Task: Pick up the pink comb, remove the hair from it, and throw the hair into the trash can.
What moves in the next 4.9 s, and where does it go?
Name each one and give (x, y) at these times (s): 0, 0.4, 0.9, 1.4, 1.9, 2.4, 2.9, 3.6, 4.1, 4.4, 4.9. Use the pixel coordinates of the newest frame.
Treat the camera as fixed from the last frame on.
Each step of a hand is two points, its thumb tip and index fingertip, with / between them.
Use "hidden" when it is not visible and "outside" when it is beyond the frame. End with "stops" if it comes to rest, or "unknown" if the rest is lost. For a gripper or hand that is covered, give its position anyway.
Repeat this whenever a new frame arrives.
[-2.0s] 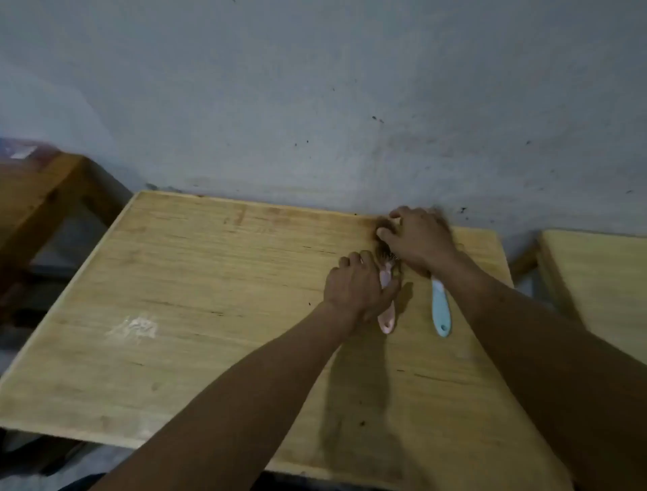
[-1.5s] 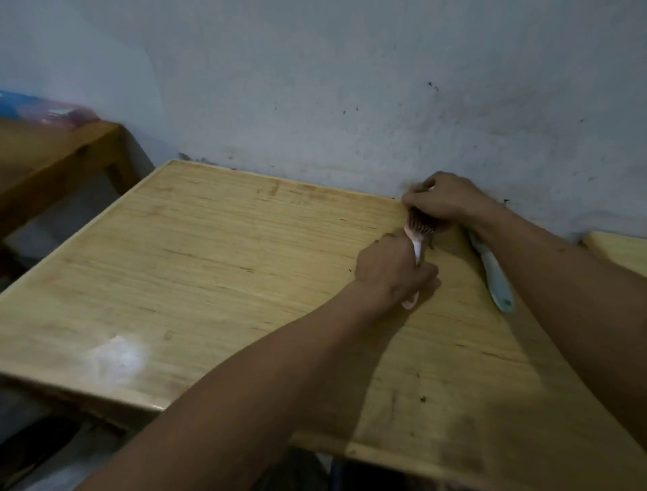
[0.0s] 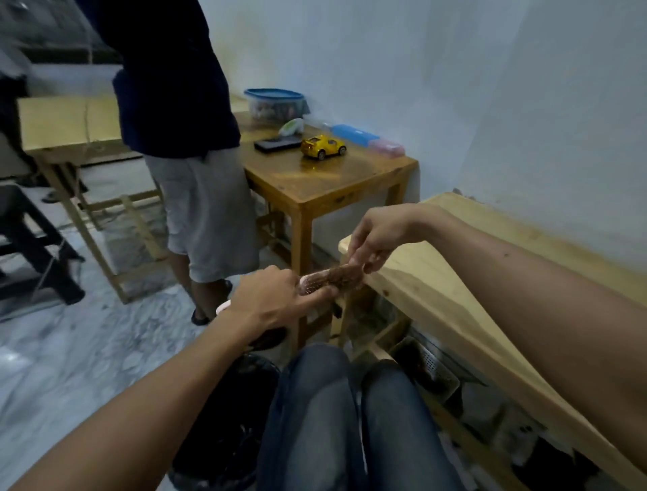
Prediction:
pink comb: (306, 284) (209, 345) (160, 434) (128, 453) (125, 443) (140, 417) (91, 426) (132, 405) (105, 416) (149, 408) (117, 436)
reddish-brown hair clump: (339, 276) (242, 334) (193, 399) (155, 418) (166, 406) (191, 397) (210, 390) (193, 416) (221, 396) (228, 440) (228, 440)
left hand: (335, 290)/(285, 302) (239, 346)/(180, 371) (192, 418)/(133, 470) (158, 429)/(106, 490) (154, 422)/(104, 485) (168, 398)/(123, 460) (122, 398)/(90, 467) (163, 381)/(115, 440) (136, 396)/(94, 446) (174, 395)/(144, 431) (137, 419)/(106, 460)
right hand: (355, 261)/(351, 262) (262, 308)/(262, 309) (227, 353)/(233, 353) (232, 342)/(220, 340) (215, 364)/(223, 367) (217, 372)/(209, 337) (236, 363)/(240, 370) (202, 367)/(207, 375) (240, 363)/(233, 361) (182, 372)/(188, 359) (239, 327)/(240, 336)

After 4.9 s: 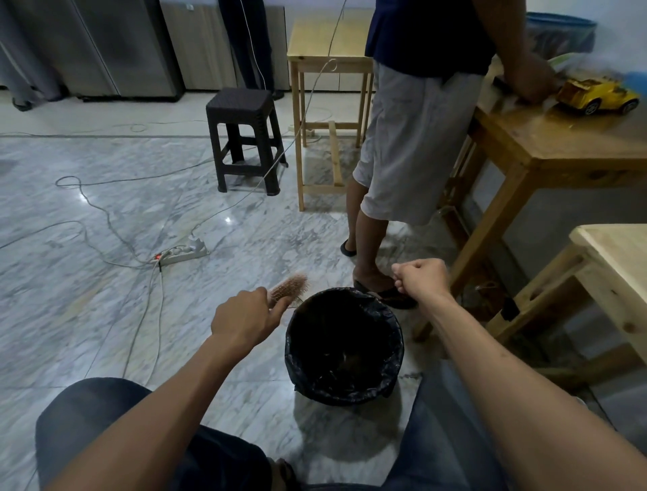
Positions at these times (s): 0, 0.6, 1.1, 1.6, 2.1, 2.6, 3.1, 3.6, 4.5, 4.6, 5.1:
pink comb: (274, 298) (296, 296) (300, 299) (291, 285) (308, 288) (296, 285) (310, 293) (278, 276) (282, 277) (274, 278) (315, 275)
left hand: (290, 294)/(262, 310) (311, 296)/(281, 308) (315, 311)/(292, 310) (298, 283)/(275, 311) (311, 300)/(308, 301) (303, 292)/(295, 300) (316, 299)/(303, 303) (282, 281)/(271, 286) (282, 291)/(284, 294) (275, 291)/(278, 296) (312, 289)/(313, 283)
right hand: (394, 268)/(392, 277) (353, 272)/(350, 277) (353, 272)/(359, 276) (394, 283)/(390, 291) (342, 289)/(345, 291) (400, 269)/(396, 277) (347, 301)/(348, 303) (377, 291)/(377, 294) (351, 279)/(354, 289) (358, 281)/(359, 289) (337, 262)/(338, 274)

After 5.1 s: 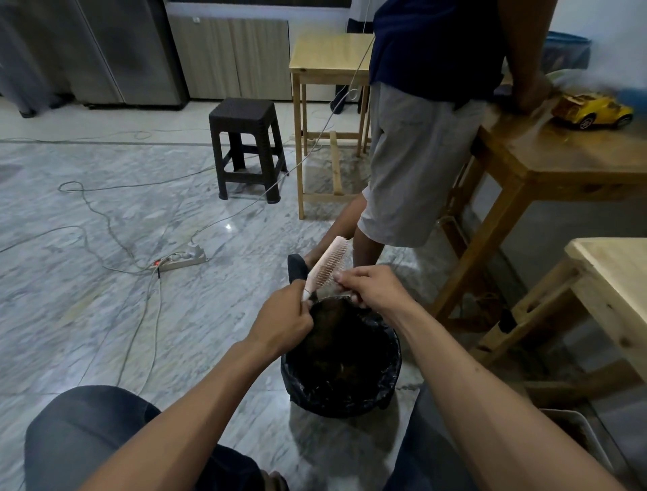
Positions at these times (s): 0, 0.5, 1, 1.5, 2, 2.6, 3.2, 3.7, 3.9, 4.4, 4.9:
pink comb: (311, 284) (289, 282) (298, 281) (304, 279) (311, 282) (295, 283) (297, 293) (276, 286) (278, 284) (302, 295) (298, 303)
left hand: (308, 298)/(309, 292) (289, 291)/(292, 287) (294, 293)/(296, 287) (299, 292)/(300, 280) (306, 297)/(303, 292) (283, 298)/(282, 293) (283, 299)/(284, 290) (262, 302)/(261, 294) (269, 299)/(265, 293) (293, 308)/(294, 306) (287, 317)/(287, 330)
right hand: (333, 272)/(334, 283) (351, 284)/(354, 278) (340, 271)/(339, 281) (336, 258)/(353, 258) (325, 283)/(330, 298) (370, 289)/(361, 283) (331, 290)/(337, 297) (347, 297)/(352, 280) (367, 289)/(363, 267) (341, 283)/(339, 293) (343, 276)/(339, 307)

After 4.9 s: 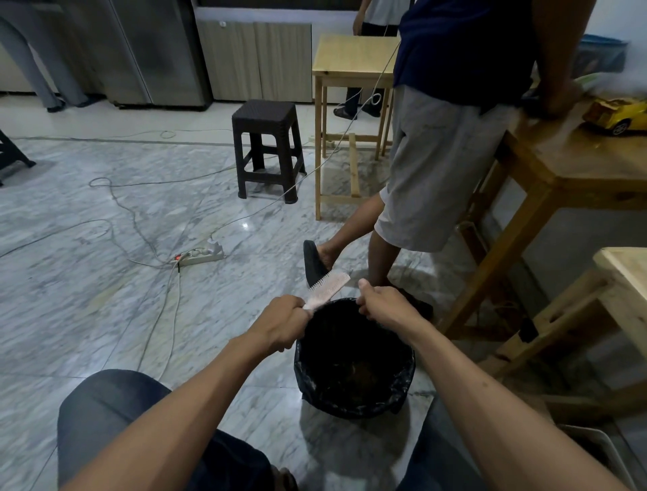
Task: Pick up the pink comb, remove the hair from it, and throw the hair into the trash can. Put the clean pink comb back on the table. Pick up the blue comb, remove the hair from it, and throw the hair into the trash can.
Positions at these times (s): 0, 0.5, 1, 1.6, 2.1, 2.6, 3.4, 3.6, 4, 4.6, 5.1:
pink comb: (314, 302) (341, 282) (435, 247) outside outside outside outside stops
left hand: (304, 315)/(304, 327) (338, 292)/(338, 283) (433, 265)/(424, 249) outside outside outside unknown
right hand: (360, 277)/(355, 308) (378, 254)/(377, 265) (491, 206)/(486, 220) outside outside outside unknown

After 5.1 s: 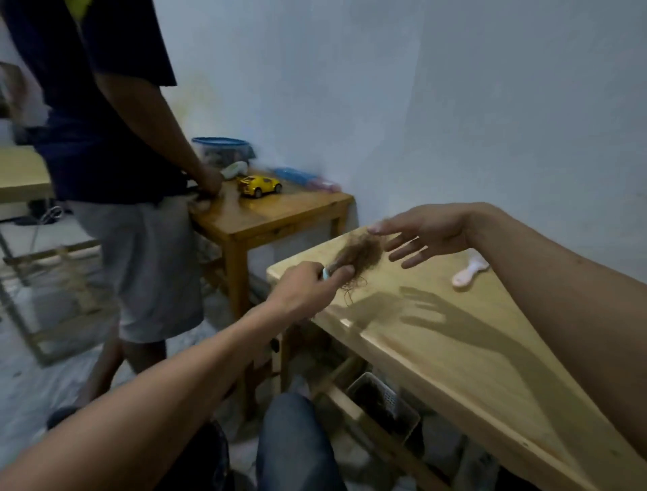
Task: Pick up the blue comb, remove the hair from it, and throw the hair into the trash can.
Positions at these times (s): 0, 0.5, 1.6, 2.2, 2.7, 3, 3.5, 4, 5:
light blue comb: (327, 272) (161, 353) (25, 480) (24, 455) outside (34, 429) outside (46, 412) (26, 418)
dark brown hair clump: (358, 256) (204, 335) (100, 432) (80, 426) (18, 422) (59, 396) outside (69, 378) (51, 382)
left hand: (352, 264)/(332, 284) (185, 351)/(156, 363) (47, 474)/outside (53, 442)/outside (17, 436)/outside (65, 405)/(26, 459) outside (47, 421)/(39, 430) (23, 426)/(17, 434)
right hand: (374, 234)/(374, 236) (198, 318)/(195, 315) (145, 389)/(150, 393) (109, 427)/(120, 414) (153, 415)/(155, 397) (83, 422)/(101, 401) (138, 426)/(143, 427) (89, 400)/(94, 408) (116, 389)/(110, 398)

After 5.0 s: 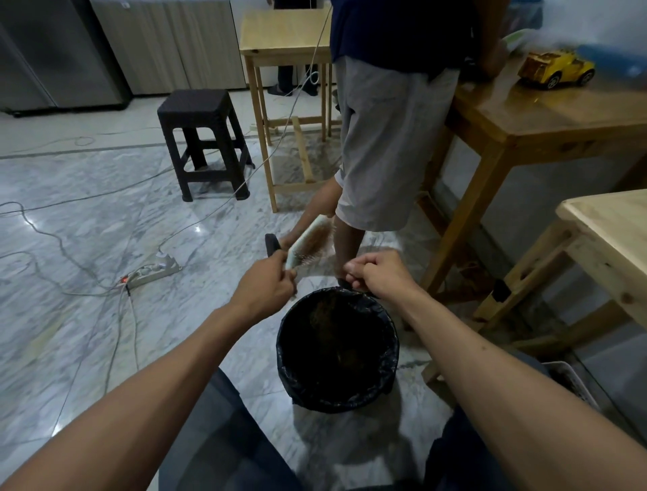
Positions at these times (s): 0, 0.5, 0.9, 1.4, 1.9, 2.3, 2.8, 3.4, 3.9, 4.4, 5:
light blue comb: (292, 259) (302, 269) (290, 258) (303, 263) (309, 268) (291, 270) (307, 271) (301, 265) (296, 265) (308, 262) (318, 259)
dark brown hair clump: (315, 241) (325, 251) (310, 236) (333, 250) (336, 256) (340, 290) (350, 301) (347, 335) stops
left hand: (293, 265)/(288, 269) (302, 275)/(300, 276) (295, 264)/(292, 268) (306, 268)/(302, 267) (311, 277)/(307, 276) (293, 278)/(289, 278) (309, 278)/(305, 278) (305, 270)/(305, 274) (300, 275)/(299, 281) (312, 266)/(308, 268) (316, 267)/(314, 264)
right hand: (349, 266)/(345, 273) (329, 262)/(332, 271) (349, 287)/(349, 295) (341, 271)/(345, 284) (342, 264)/(347, 272) (351, 302)/(358, 312) (336, 259)/(343, 264) (352, 257)/(354, 249) (355, 285)/(357, 294) (344, 258)/(344, 268) (334, 256)/(337, 258)

